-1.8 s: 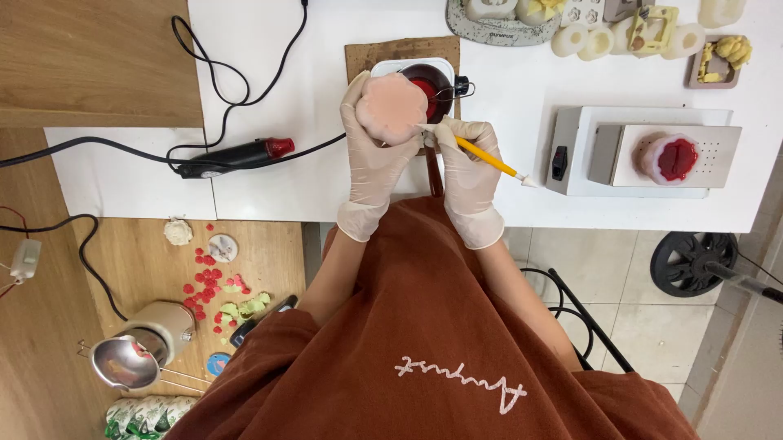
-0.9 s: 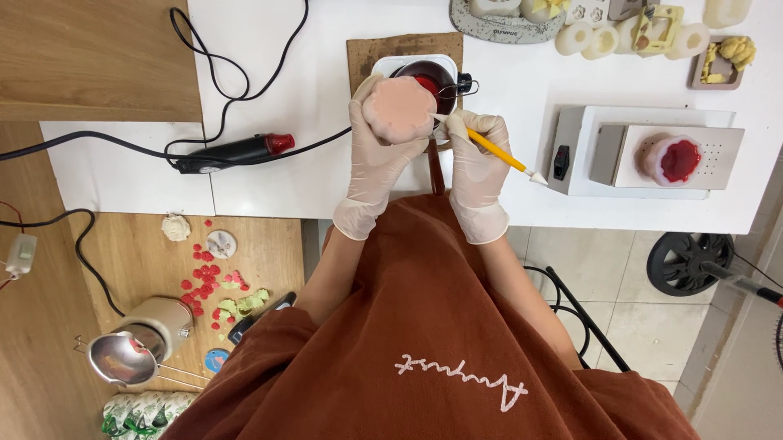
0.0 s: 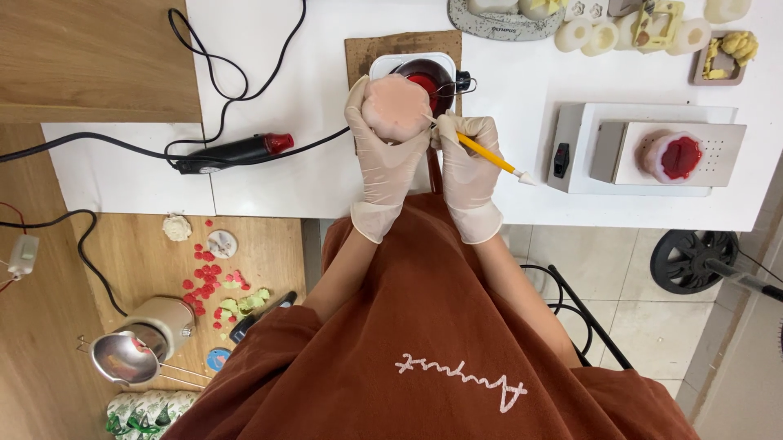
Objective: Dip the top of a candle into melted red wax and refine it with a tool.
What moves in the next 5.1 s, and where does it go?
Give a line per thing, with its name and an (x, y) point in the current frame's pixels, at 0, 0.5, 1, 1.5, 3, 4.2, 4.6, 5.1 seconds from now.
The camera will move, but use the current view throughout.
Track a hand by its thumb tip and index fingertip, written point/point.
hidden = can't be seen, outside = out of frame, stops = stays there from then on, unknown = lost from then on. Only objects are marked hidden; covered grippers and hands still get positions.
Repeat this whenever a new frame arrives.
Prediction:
yellow sculpting tool with white tips: (481, 150) (477, 142) (485, 145) (484, 134) (476, 123) (471, 127) (479, 122) (465, 141)
left hand: (432, 129)/(367, 82) (433, 133)/(368, 86) (423, 134)/(365, 84) (421, 136)/(368, 84) (413, 138)/(371, 86) (406, 117)/(381, 93) (394, 107)/(386, 93) (386, 102)/(404, 91)
right hand: (443, 121)/(455, 131) (442, 115)/(454, 127) (446, 119)/(458, 129) (450, 110)/(458, 122) (441, 100)/(452, 112) (435, 99)/(447, 113) (446, 95)/(455, 108) (430, 109)/(439, 122)

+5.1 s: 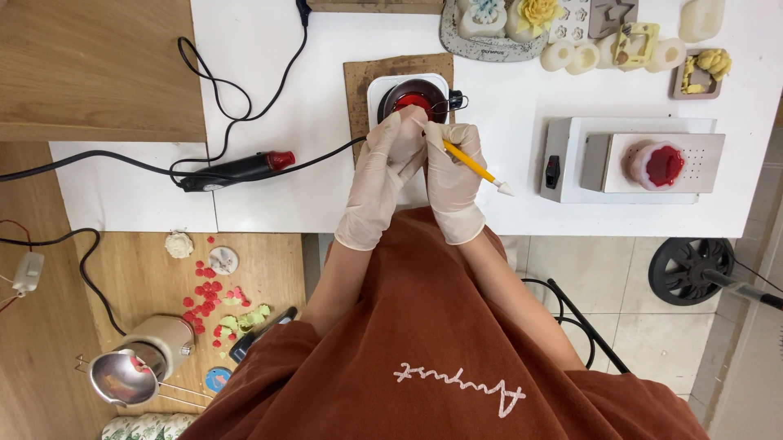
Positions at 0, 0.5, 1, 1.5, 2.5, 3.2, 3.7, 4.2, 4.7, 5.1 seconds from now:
yellow sculpting tool with white tips: (464, 158) (461, 170) (470, 168) (460, 161) (482, 158) (474, 163) stops
left hand: (389, 122)/(405, 112) (384, 124)/(409, 120) (389, 125)/(414, 119) (395, 125)/(418, 116) (396, 119)/(413, 121) (394, 115)/(422, 130) stops
right hand: (430, 129)/(439, 140) (427, 140)/(434, 151) (435, 136)/(443, 149) (427, 133)/(435, 147) (448, 127)/(456, 137) (437, 133)/(447, 140) stops

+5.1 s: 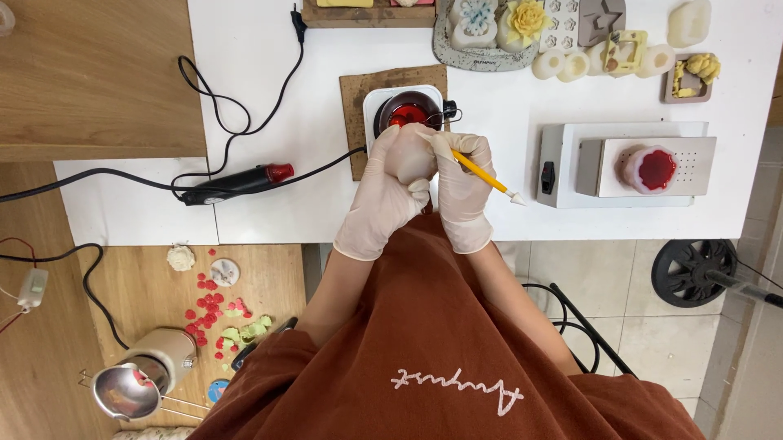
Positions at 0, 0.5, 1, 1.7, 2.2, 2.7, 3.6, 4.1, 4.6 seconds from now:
left hand: (394, 127)/(421, 133) (389, 127)/(416, 139) (392, 131)/(414, 134) (398, 136)/(410, 144) (383, 140)/(397, 142) (390, 141)/(409, 140) (384, 128)/(417, 143) stops

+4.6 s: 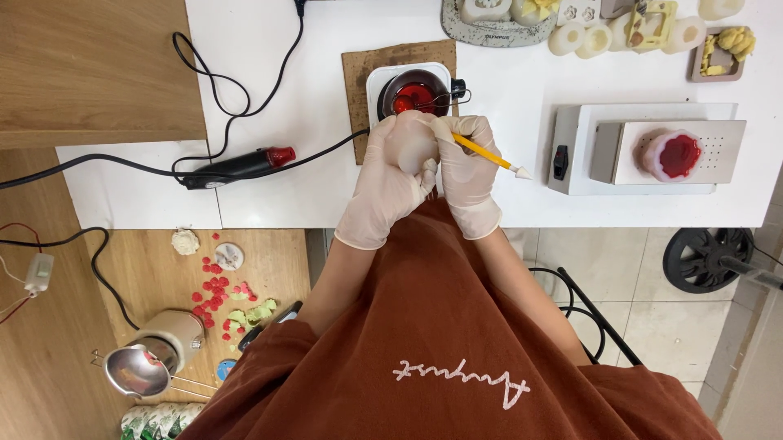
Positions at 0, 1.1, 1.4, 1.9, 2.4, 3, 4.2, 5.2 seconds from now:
pale pink flower-shaped candle: (411, 141) (412, 140) (414, 140) (414, 142) (414, 140) (405, 134) (409, 115) (401, 108)
yellow sculpting tool with white tips: (476, 148) (476, 152) (479, 149) (481, 146) (483, 137) (480, 120) (495, 93) (496, 161)
left hand: (390, 118)/(421, 128) (391, 116)/(420, 126) (394, 118)/(422, 127) (393, 119)/(425, 131) (392, 116)/(422, 128) (385, 112)/(414, 116) (390, 114)/(405, 90) (427, 142)/(385, 76)
right hand: (437, 124)/(448, 133) (436, 128)/(449, 138) (442, 123)/(454, 134) (443, 123)/(452, 132) (442, 114)/(455, 127) (435, 104)/(448, 114) (458, 75)/(462, 88) (450, 131)/(464, 141)

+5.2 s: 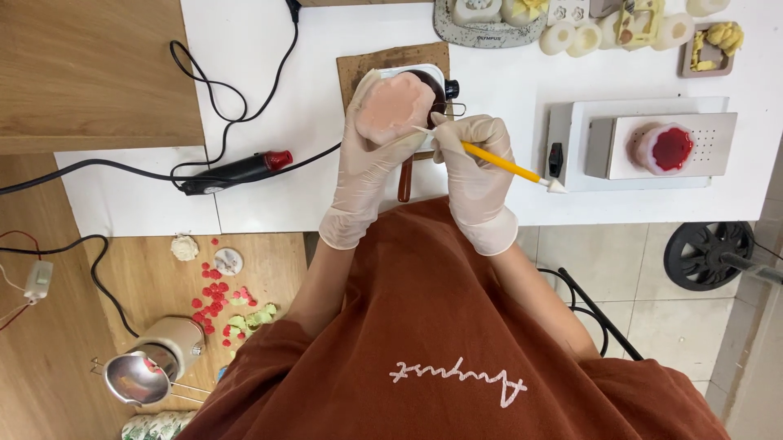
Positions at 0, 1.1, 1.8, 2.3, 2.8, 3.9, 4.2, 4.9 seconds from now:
pale pink flower-shaped candle: (394, 108) (390, 134) (392, 137) (384, 131) (385, 130) (389, 123) (382, 127) (397, 132)
yellow sculpting tool with white tips: (489, 158) (481, 147) (483, 169) (476, 181) (477, 184) (470, 184) (472, 182) (486, 153)
left hand: (421, 140)/(378, 76) (414, 159)/(375, 108) (416, 164)/(383, 112) (427, 154)/(363, 104) (431, 160)/(361, 103) (428, 146)/(353, 100) (425, 146)/(344, 109) (436, 135)/(367, 125)
right hand: (442, 128)/(457, 139) (443, 122)/(457, 132) (443, 139)/(455, 148) (434, 151)/(450, 158) (436, 155)/(449, 161) (425, 158)/(439, 164) (429, 155)/(437, 159) (446, 138)/(443, 137)

